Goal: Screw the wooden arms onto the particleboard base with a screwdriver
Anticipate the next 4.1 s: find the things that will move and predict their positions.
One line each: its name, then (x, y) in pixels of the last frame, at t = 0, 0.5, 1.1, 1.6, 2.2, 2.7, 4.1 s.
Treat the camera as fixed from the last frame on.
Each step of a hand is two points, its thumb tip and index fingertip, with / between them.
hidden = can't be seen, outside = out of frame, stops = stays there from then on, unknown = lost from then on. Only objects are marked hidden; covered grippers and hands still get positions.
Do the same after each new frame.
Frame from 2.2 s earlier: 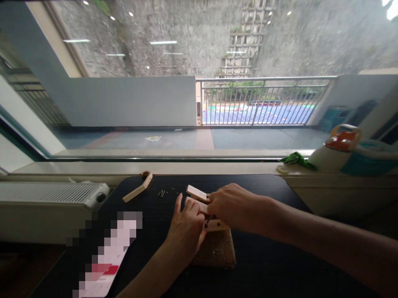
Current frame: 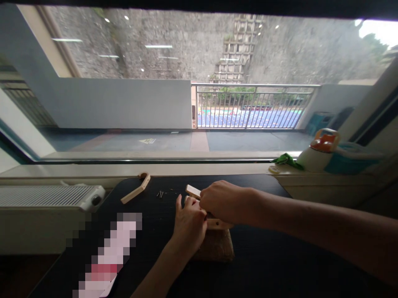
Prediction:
left hand: (206, 218)/(209, 217) (204, 219)/(207, 222) (205, 219)/(208, 218) (204, 217)/(209, 216) (206, 219)/(209, 217) (206, 218)/(207, 225) (205, 219)/(207, 225)
right hand: (213, 219)/(212, 213) (212, 213)/(212, 210) (209, 212)/(210, 209) (212, 211)/(210, 214) (215, 211)/(210, 212) (212, 209)/(212, 208) (211, 209)/(213, 210)

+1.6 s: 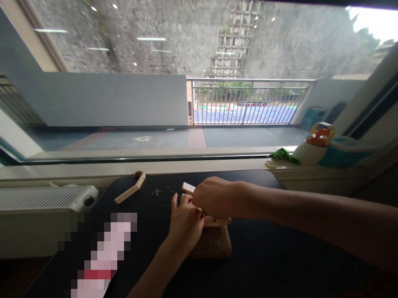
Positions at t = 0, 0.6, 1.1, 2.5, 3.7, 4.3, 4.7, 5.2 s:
left hand: (201, 215)/(206, 213) (203, 216)/(206, 214) (203, 215)/(204, 222) (202, 216)/(204, 222) (200, 215)/(207, 211) (201, 216)/(205, 220) (200, 215)/(207, 213) (200, 219)/(203, 222)

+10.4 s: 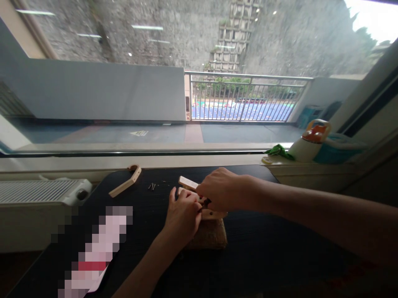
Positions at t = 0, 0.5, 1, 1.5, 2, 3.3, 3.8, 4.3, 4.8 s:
left hand: (200, 209)/(201, 214) (198, 209)/(204, 205) (199, 209)/(202, 208) (200, 209)/(203, 209) (199, 208)/(202, 210) (200, 210)/(202, 211) (201, 209)/(205, 207) (201, 208)/(205, 207) (202, 210)/(204, 215)
right hand: (208, 205)/(209, 203) (203, 208)/(204, 208) (207, 208)/(208, 207) (203, 204)/(204, 202) (207, 205)/(209, 207) (206, 209)/(209, 209) (210, 208)/(213, 211) (211, 208)/(212, 213) (210, 208)/(214, 207)

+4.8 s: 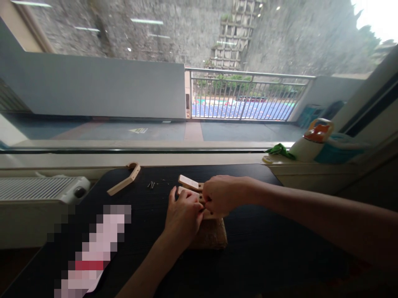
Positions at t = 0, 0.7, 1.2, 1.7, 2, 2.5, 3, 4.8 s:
black-handled screwdriver: hidden hidden hidden (204, 203) (219, 199) (244, 192) (235, 212) (243, 217)
left hand: (202, 210)/(204, 215) (201, 210)/(202, 215) (198, 208)/(205, 204) (200, 209)/(202, 214) (198, 209)/(205, 206) (202, 211)/(205, 212) (201, 210)/(204, 214) unknown
right hand: (211, 208)/(215, 207) (208, 208)/(210, 204) (208, 207)/(209, 213) (205, 207)/(206, 203) (203, 207)/(202, 211) (236, 197)/(230, 198) (229, 215)/(224, 199) (236, 218)/(234, 204)

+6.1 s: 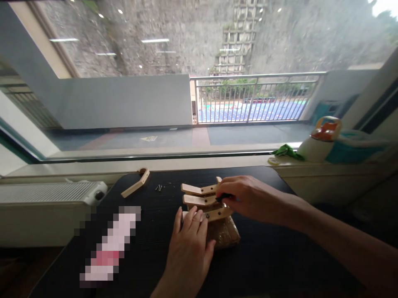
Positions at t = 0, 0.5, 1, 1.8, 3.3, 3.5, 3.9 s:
black-handled screwdriver: (226, 196) (217, 202) (210, 205) (208, 199) (208, 197) stops
left hand: (212, 238)/(211, 219) (218, 236)/(213, 216) (217, 234)/(214, 216) (211, 231)/(213, 218) (209, 213)/(210, 216) stops
right hand: (227, 198)/(218, 203) (220, 205)/(212, 208) (214, 207)/(209, 212) (211, 202)/(207, 200) (213, 202)/(214, 203) (213, 203)/(210, 201) (218, 201)/(212, 205)

